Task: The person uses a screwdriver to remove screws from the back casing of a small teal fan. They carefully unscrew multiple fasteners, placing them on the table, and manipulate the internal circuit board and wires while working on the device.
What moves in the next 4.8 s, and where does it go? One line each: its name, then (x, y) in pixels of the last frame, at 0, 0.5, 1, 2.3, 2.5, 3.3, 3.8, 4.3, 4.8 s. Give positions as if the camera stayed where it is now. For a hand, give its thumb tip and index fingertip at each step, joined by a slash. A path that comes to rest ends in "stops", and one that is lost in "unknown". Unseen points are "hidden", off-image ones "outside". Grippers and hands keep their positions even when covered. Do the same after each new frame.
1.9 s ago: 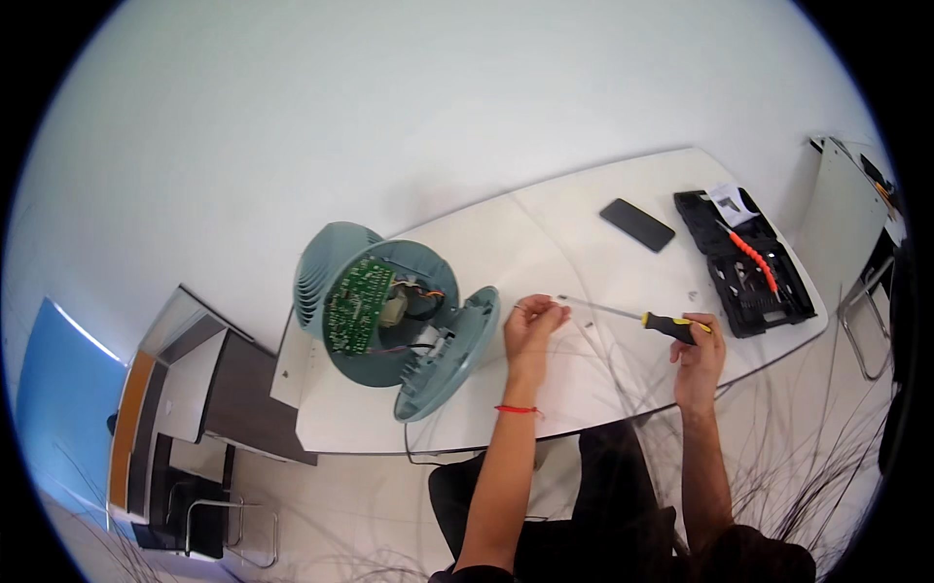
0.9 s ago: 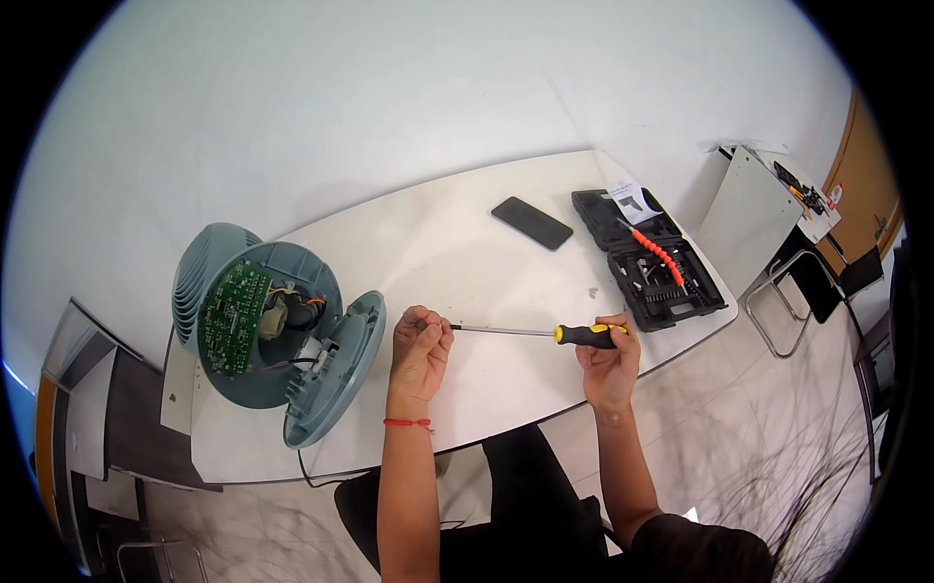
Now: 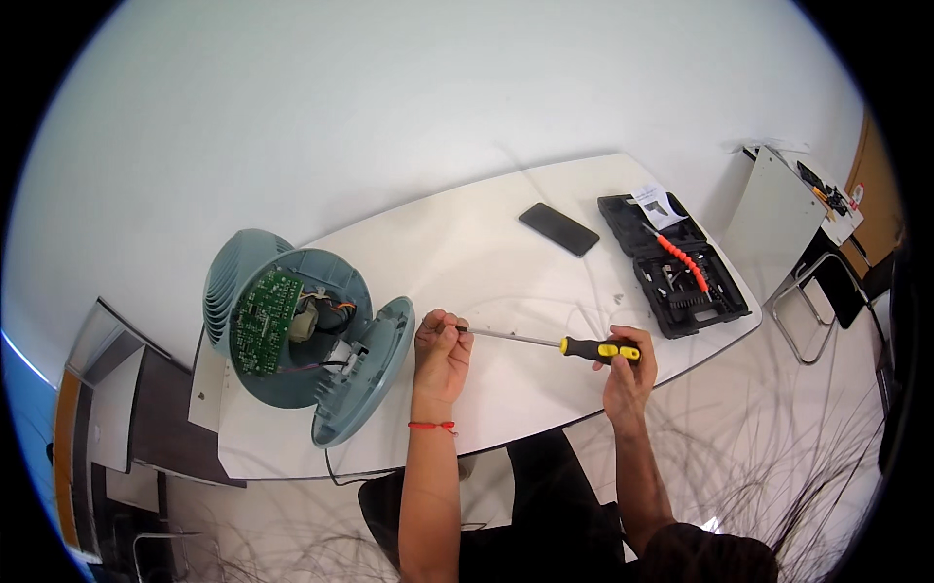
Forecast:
black and yellow screwdriver: (563, 345) (579, 386) (574, 434) (447, 463) (435, 445) (380, 372) (366, 369) (367, 365) (369, 361)
small metal screw: (458, 328) (462, 349) (440, 429) (273, 437) (307, 385) (286, 325) stops
left hand: (450, 332)/(438, 316) (451, 357)/(444, 336) (435, 437)/(416, 411) (287, 460)/(288, 436) (310, 442)/(297, 397) (269, 348)/(236, 327) stops
right hand: (614, 353)/(614, 334) (616, 411)/(633, 391) (615, 451)/(635, 425) (481, 494)/(484, 454) (462, 482)/(470, 439) (408, 416)/(413, 382) (390, 419)/(403, 372) (385, 416)/(408, 370) (398, 415)/(416, 364)

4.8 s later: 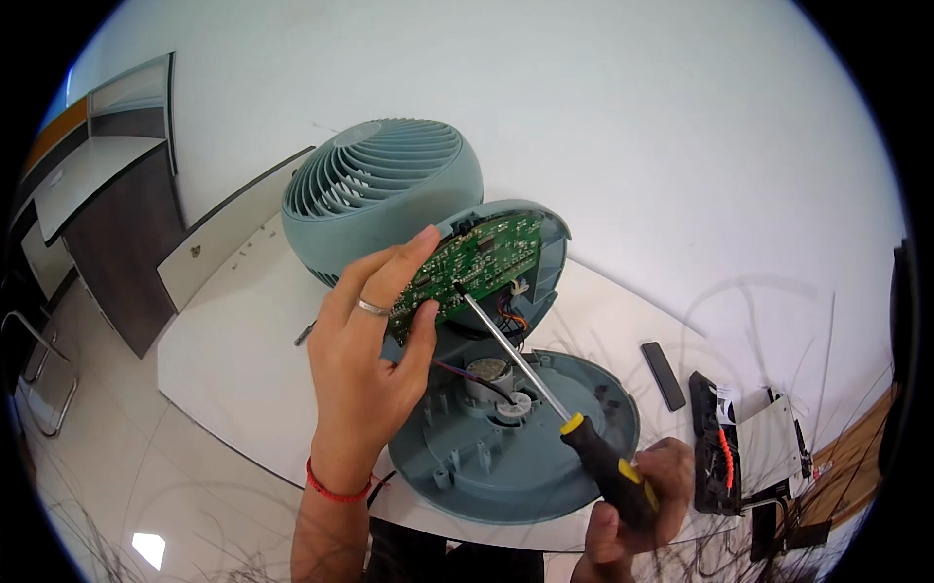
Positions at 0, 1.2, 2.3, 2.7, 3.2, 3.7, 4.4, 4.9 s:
black and yellow screwdriver: (571, 423) (547, 398) (556, 395) (593, 391) (552, 385) (577, 391) (542, 373) (547, 367)
left hand: (423, 306)/(425, 236) (420, 275)/(419, 257) (426, 270)/(422, 253) stops
right hand: (595, 507)/(646, 460) (554, 468)/(576, 450) (572, 450)/(599, 431) (604, 439)/(617, 432) (577, 426)/(597, 409) (599, 428)/(605, 418) (559, 420)/(576, 402) (577, 399)/(576, 392)

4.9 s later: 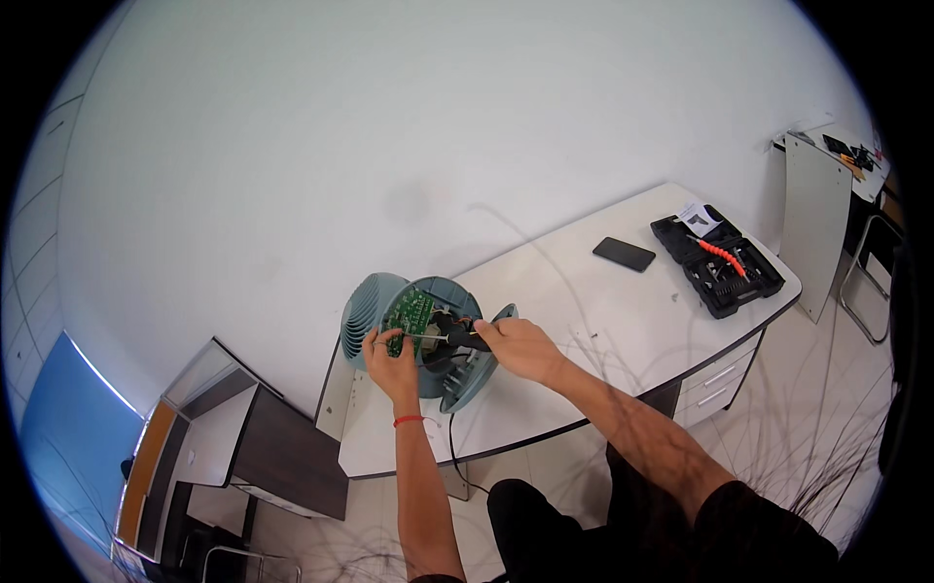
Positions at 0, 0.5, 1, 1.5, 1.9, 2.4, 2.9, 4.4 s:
black and yellow screwdriver: (452, 338) (445, 345) (438, 346) (443, 353) (440, 344) (596, 277) (620, 299) (622, 322)
small metal screw: (595, 335) (595, 335) (595, 335) (595, 335) (595, 335) (595, 335) (595, 335) (552, 299)
left hand: (404, 340)/(394, 334) (402, 341)/(393, 335) (400, 342)/(392, 338) (402, 340)/(394, 336) (388, 343)/(378, 335) outside (500, 544)/(557, 542) (551, 306)/(550, 298)
right hand: (471, 339)/(494, 334) (462, 354)/(480, 346) (451, 351)/(472, 343) (451, 369)/(472, 358) (451, 357)/(471, 352) (611, 295)/(610, 294) (633, 313)/(631, 312) (645, 331)/(637, 328)

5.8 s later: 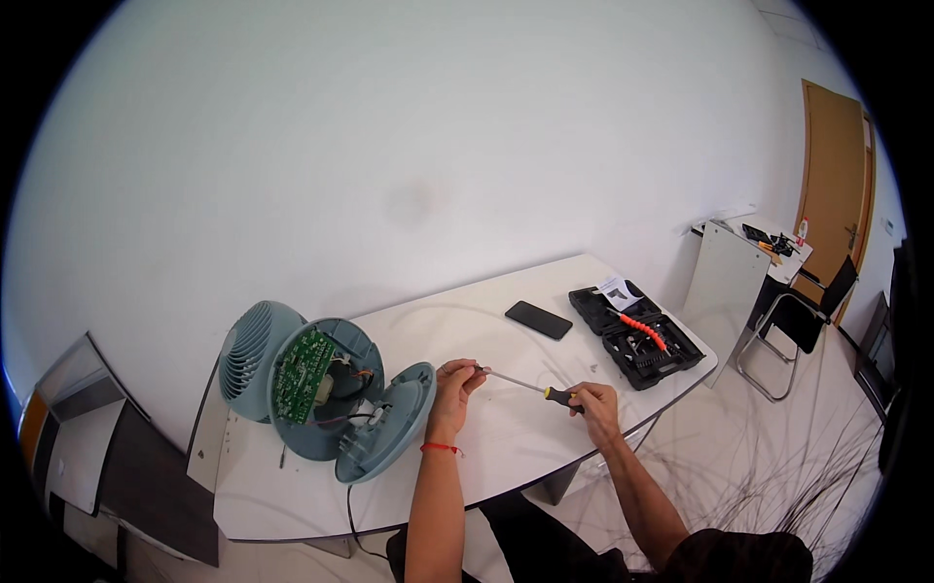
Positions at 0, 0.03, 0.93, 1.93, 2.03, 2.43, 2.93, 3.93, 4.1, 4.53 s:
black and yellow screwdriver: (547, 392) (548, 392) (547, 388) (452, 336) (446, 337) (431, 367) (430, 357) (424, 359) stops
small metal screw: (480, 369) (480, 369) (479, 359) (357, 322) (359, 309) hidden hidden hidden hidden hidden
left hand: (469, 368)/(471, 363) (470, 368)/(471, 363) (472, 361)/(475, 351) (372, 444)/(375, 426) (335, 402)/(339, 389) (337, 374)/(341, 374) (331, 369)/(333, 368) stops
right hand: (575, 397)/(564, 398) (575, 397)/(564, 398) (570, 398)/(561, 395) (487, 342)/(477, 341) (473, 348)/(464, 347) (461, 374)/(456, 368) (466, 369)/(462, 359) (453, 365)/(453, 356) (452, 367)/(452, 357) (445, 373)/(445, 361)

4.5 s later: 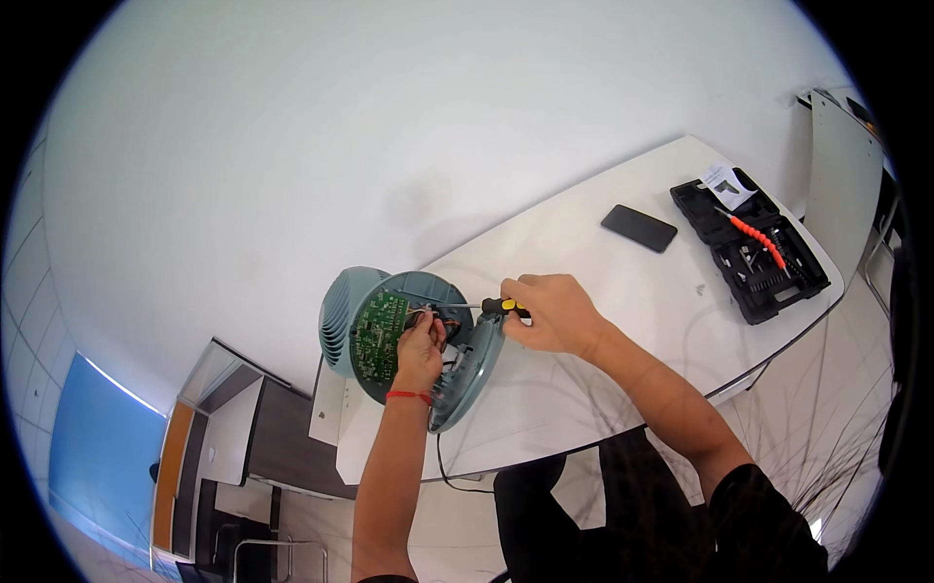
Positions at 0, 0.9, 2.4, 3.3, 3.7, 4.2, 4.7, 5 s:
black and yellow screwdriver: (485, 306) (480, 306) (490, 301) (490, 295) (491, 300) (480, 315) (546, 284) (521, 307)
bundle of colored wires: (436, 318) (435, 319) (440, 320) (441, 319) (437, 320) (441, 325) (470, 286) (457, 295)
left hand: (426, 313)/(424, 313) (430, 322)/(424, 313) (439, 310)/(431, 314) (438, 312)/(435, 314) (435, 312)/(431, 313) (449, 314)/(450, 310) (475, 282)/(475, 281) (469, 292)/(466, 290)
right hand: (516, 316)/(514, 302) (516, 314)/(515, 299) (516, 297)/(520, 291) (523, 298)/(520, 285) (526, 301)/(522, 289) (526, 296)/(519, 286) (548, 280)/(536, 270) (524, 302)/(502, 284)

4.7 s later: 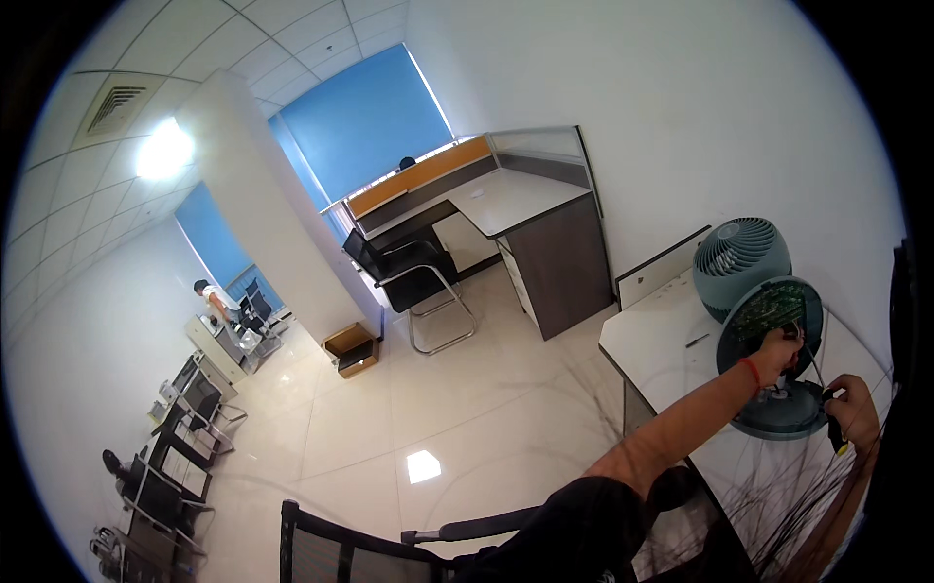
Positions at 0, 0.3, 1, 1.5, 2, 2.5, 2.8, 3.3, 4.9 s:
black and yellow screwdriver: (829, 408) (815, 405) (816, 393) (820, 391) (816, 387) (817, 387) (819, 387) (819, 388) (788, 384)
bundle of colored wires: (791, 332) (783, 329) (790, 324) (794, 326) hidden hidden hidden hidden (760, 344)
left hand: (797, 336)/(798, 335) (792, 339)/(792, 335) (798, 332)/(799, 328) (794, 343)/(796, 341) (785, 333)/(787, 328) (787, 338)/(792, 323) (793, 338)/(793, 329) (793, 330)/(798, 321) (758, 332)/(751, 326)
right hand: (833, 408)/(834, 391) (820, 406)/(823, 375) (820, 400)/(817, 390) (820, 397)/(819, 382) (819, 396)/(817, 381) (820, 395)/(816, 382) (821, 393)/(817, 382) (821, 394)/(817, 382) (786, 393)/(779, 387)

